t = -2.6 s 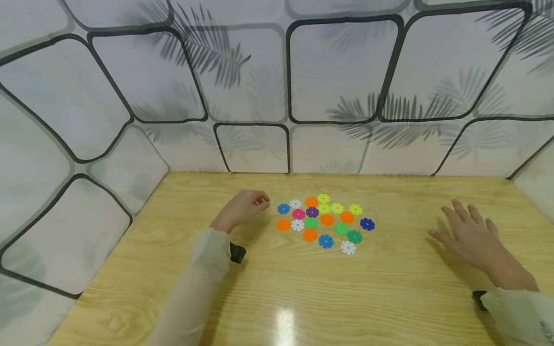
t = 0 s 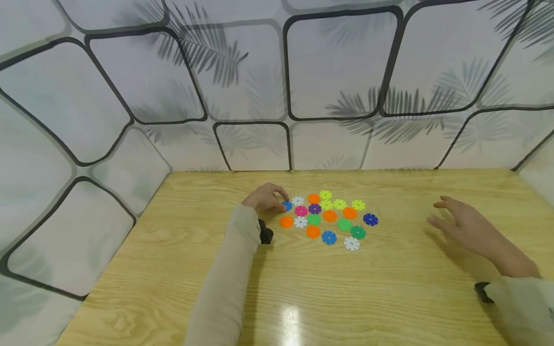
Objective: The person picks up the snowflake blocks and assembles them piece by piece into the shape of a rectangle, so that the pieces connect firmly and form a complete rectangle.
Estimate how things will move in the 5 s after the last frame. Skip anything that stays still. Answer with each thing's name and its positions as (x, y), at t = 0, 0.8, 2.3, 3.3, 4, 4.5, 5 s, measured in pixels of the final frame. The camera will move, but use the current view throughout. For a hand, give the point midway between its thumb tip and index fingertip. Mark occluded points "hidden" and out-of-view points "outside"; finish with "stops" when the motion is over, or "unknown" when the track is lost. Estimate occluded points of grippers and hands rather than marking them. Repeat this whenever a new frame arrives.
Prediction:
light blue snowflake block: (287, 206) (289, 206) (308, 206) (323, 205) (338, 207) (340, 210) (344, 212)
dark blue snowflake block: (370, 219) (370, 219) (373, 217) (362, 207) (355, 206) stops
left hand: (287, 206) (289, 203) (307, 203) (323, 202) (337, 202) (340, 204) (344, 206)
right hand: (428, 211) (389, 208) (371, 217) (362, 208) (356, 208) (352, 212) (353, 215)

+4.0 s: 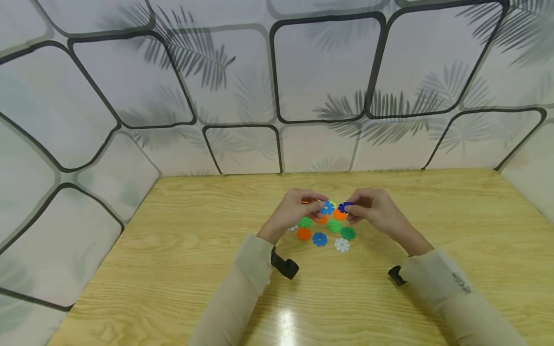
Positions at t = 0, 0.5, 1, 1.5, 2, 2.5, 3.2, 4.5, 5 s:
light blue snowflake block: (327, 209) (330, 212) (333, 213) (340, 204) (346, 202) (349, 201) (353, 203) (356, 202) (357, 202)
dark blue snowflake block: (345, 207) (342, 209) (343, 210) (352, 205) (357, 203) (360, 202) (364, 204) (367, 204) (369, 204)
orange snowflake block: (278, 225) (278, 225) (278, 225) (278, 225) (278, 225) (278, 225) (278, 225) (291, 212) (306, 207)
left hand: (326, 203) (329, 205) (333, 207) (310, 201) (287, 205) (275, 213) (277, 220) (292, 209) (307, 205)
right hand: (345, 209) (341, 213) (342, 216) (350, 208) (356, 206) (360, 205) (363, 207) (367, 207) (369, 207)

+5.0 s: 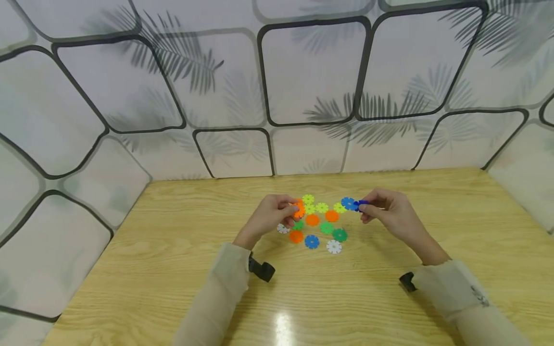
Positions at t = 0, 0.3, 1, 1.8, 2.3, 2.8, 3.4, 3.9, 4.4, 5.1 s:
light blue snowflake block: (348, 203) (347, 206) (343, 207) (340, 211) (341, 212) (341, 213) (342, 216) (342, 219) (341, 219) (345, 212)
dark blue snowflake block: (359, 205) (358, 207) (354, 208) (352, 211) (352, 212) (352, 212) (354, 213) (353, 216) (353, 215) (357, 210)
orange snowflake block: (298, 210) (304, 210) (317, 207) (325, 212) (326, 212) (328, 212) (329, 214) (330, 215) (330, 214) (332, 209)
left hand: (299, 207) (305, 207) (317, 204) (325, 211) (326, 212) (329, 212) (329, 218) (329, 221) (330, 221) (303, 207)
right hand: (359, 207) (358, 210) (353, 211) (350, 213) (350, 214) (349, 214) (346, 217) (346, 220) (345, 221) (349, 215)

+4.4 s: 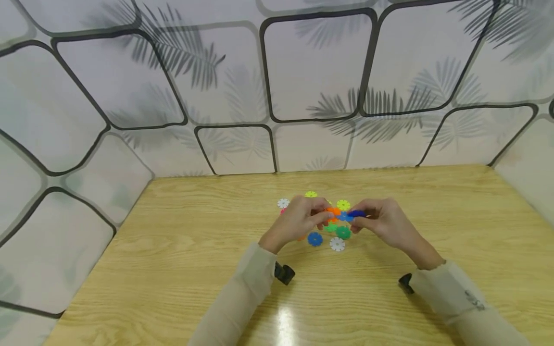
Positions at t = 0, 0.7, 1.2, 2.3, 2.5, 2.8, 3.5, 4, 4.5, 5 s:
white snowflake block: (283, 203) (283, 203) (283, 203) (283, 203) (283, 203) (283, 203) (284, 203) (289, 195) (309, 199) (318, 205)
left hand: (334, 219) (307, 204) (293, 203) (278, 195) (278, 196) (280, 198) (284, 203) (290, 193) (308, 196) (319, 202)

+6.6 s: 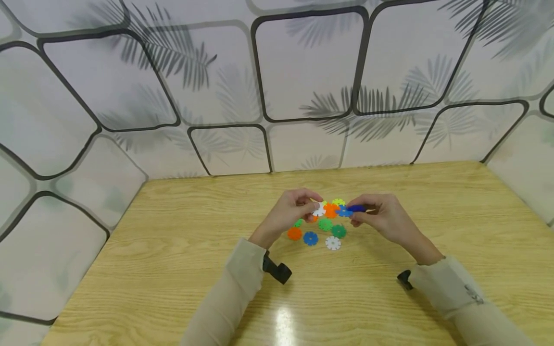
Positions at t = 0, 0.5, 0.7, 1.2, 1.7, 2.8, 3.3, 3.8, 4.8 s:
left hand: (321, 204) (322, 204) (322, 204) (323, 202) (326, 203) (300, 194) (287, 195) (281, 204) (285, 213)

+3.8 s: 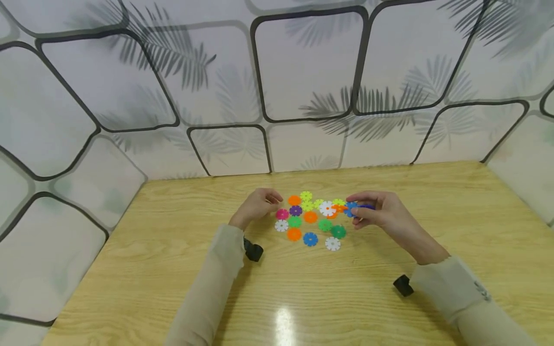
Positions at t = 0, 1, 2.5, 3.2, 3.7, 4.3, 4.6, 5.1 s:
pink snowflake block: (282, 214) (281, 213) (307, 208) (312, 208) (313, 207) (317, 206) stops
left hand: (281, 204) (284, 213) (307, 206) (311, 210) (314, 209) (316, 208) (317, 208) (310, 202)

